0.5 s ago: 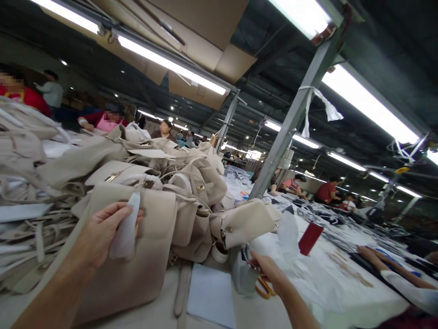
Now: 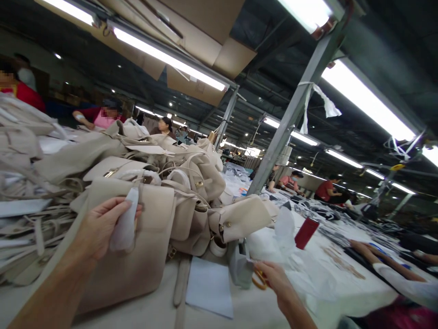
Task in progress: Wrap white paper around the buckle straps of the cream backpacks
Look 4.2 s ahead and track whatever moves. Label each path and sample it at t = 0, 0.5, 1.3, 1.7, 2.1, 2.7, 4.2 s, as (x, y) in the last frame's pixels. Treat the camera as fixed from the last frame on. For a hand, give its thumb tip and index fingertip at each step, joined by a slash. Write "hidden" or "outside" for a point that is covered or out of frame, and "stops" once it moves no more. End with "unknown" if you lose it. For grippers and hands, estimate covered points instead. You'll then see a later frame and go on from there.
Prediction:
cream backpack: (123, 247) (112, 246) (98, 253) (97, 250) (97, 249) (94, 249) (101, 234)
white wrapping paper: (125, 224) (130, 212) (122, 230) (119, 234) (121, 230) (121, 233) (135, 215)
left hand: (133, 203)/(133, 202) (134, 204)/(137, 211) (129, 207)/(134, 203) (126, 205)/(130, 206) unknown

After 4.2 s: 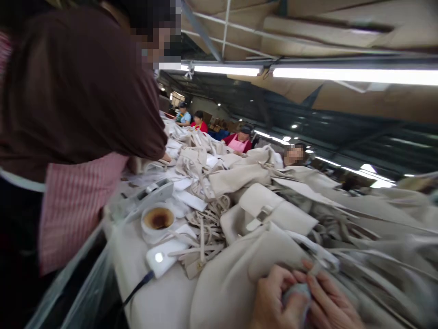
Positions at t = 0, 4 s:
left hand: (308, 295)/(303, 292) outside

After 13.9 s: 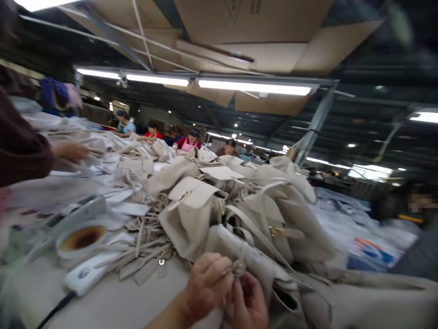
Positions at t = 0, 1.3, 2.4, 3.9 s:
cream backpack: (250, 270) (258, 289) (245, 285) (245, 286)
left hand: (235, 285)/(239, 280) (236, 254)/(231, 266) (233, 262)/(232, 272) (233, 262)/(232, 272)
right hand: (238, 281)/(239, 279) (199, 293)/(201, 283) outside outside

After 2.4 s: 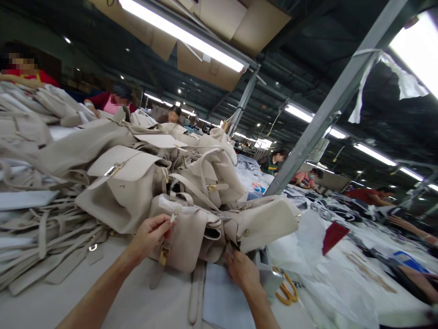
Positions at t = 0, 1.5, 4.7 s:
white paper sheet: (222, 297) (222, 295) (177, 256)
left hand: (176, 221)/(175, 229) (176, 221)/(175, 229) (163, 243)/(165, 236)
right hand: (232, 252)/(230, 256) (230, 294)/(239, 286) (174, 255)/(173, 251)

